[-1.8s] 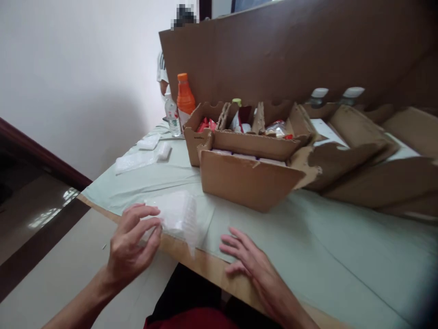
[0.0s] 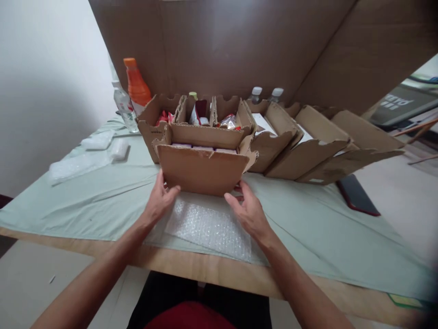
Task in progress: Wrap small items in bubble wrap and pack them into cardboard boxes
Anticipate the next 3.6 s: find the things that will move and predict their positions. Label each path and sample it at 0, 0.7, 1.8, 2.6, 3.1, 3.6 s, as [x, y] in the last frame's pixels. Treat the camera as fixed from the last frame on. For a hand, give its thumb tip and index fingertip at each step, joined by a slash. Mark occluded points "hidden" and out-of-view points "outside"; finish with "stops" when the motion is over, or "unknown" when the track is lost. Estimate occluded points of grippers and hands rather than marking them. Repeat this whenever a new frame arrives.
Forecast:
rectangular bubble wrap sheet: [209, 228] [209, 227] [218, 224] [218, 224] [221, 232] [220, 238]
left hand: [175, 184]/[167, 163] [182, 241]/[188, 218] [160, 232]/[174, 227] [187, 219]/[190, 203] [184, 219]/[173, 193] [183, 238]/[187, 230]
right hand: [229, 193]/[232, 177] [220, 251]/[211, 228] [267, 252]/[252, 244] [261, 225]/[257, 211] [253, 225]/[253, 220] [253, 242]/[247, 238]

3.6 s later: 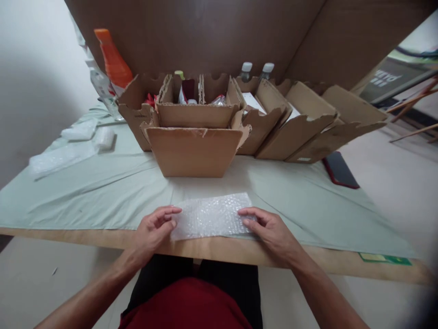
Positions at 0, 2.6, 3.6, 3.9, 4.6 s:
rectangular bubble wrap sheet: [211, 216] [201, 136] [89, 165] [78, 173] [99, 115]
cardboard box of white and purple packs: [194, 145] [201, 144] [91, 179] [81, 182] [99, 126]
left hand: [176, 219]/[180, 212] [178, 163]/[167, 157] [95, 206]/[63, 198] unknown
right hand: [243, 217]/[237, 215] [226, 159]/[239, 132] [138, 164]/[141, 131] [120, 140]/[128, 123] [138, 161]/[136, 146]

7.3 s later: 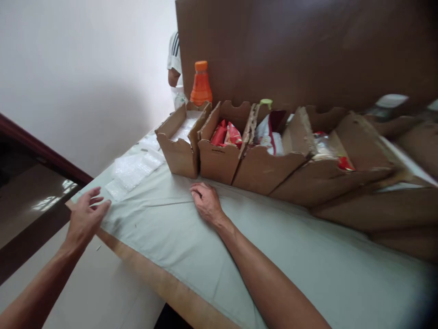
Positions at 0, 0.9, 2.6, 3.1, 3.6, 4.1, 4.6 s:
small bubble wrap piece: hidden hidden hidden hidden hidden [271, 277] [254, 247]
right hand: [194, 193]/[187, 193] outside outside unknown

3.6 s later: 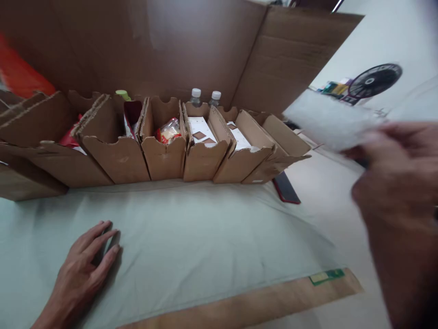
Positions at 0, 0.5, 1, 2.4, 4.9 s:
small bubble wrap piece: [328, 121] [147, 241] [137, 225] [112, 246] hidden
left hand: [116, 246]/[117, 232] [136, 237]/[142, 226] [131, 230]/[130, 213] [76, 241]/[68, 199] [124, 240]/[130, 233]
right hand: [340, 140]/[336, 135] [221, 184]/[216, 181] [246, 143]/[247, 146] unknown

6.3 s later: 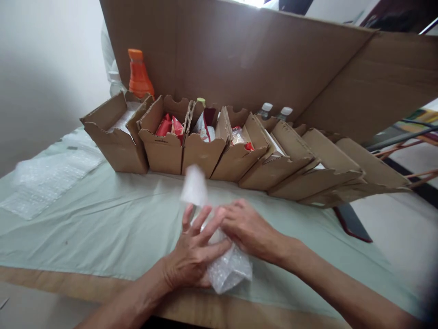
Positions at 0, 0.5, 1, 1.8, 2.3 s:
small bubble wrap piece: [229, 267] [225, 257] [225, 254] [212, 244] [213, 246]
small bubble wrap piece: [195, 187] [188, 202] [192, 202] [158, 206] [160, 208]
left hand: [221, 263]/[228, 240] [215, 259]/[224, 227] [212, 252]/[220, 227] [203, 241]/[203, 218] [200, 242]/[201, 218]
right hand: [231, 224]/[229, 230] [214, 123]/[218, 121] [215, 122]/[217, 120] [198, 154]/[196, 157] unknown

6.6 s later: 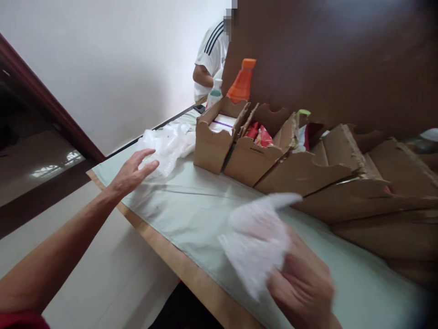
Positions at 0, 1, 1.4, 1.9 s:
rectangular bubble wrap sheet: hidden [154, 217] [157, 223] [163, 231]
left hand: [158, 160]/[157, 150] [150, 144]/[141, 133] [130, 152]/[129, 156] [159, 222]/[148, 222]

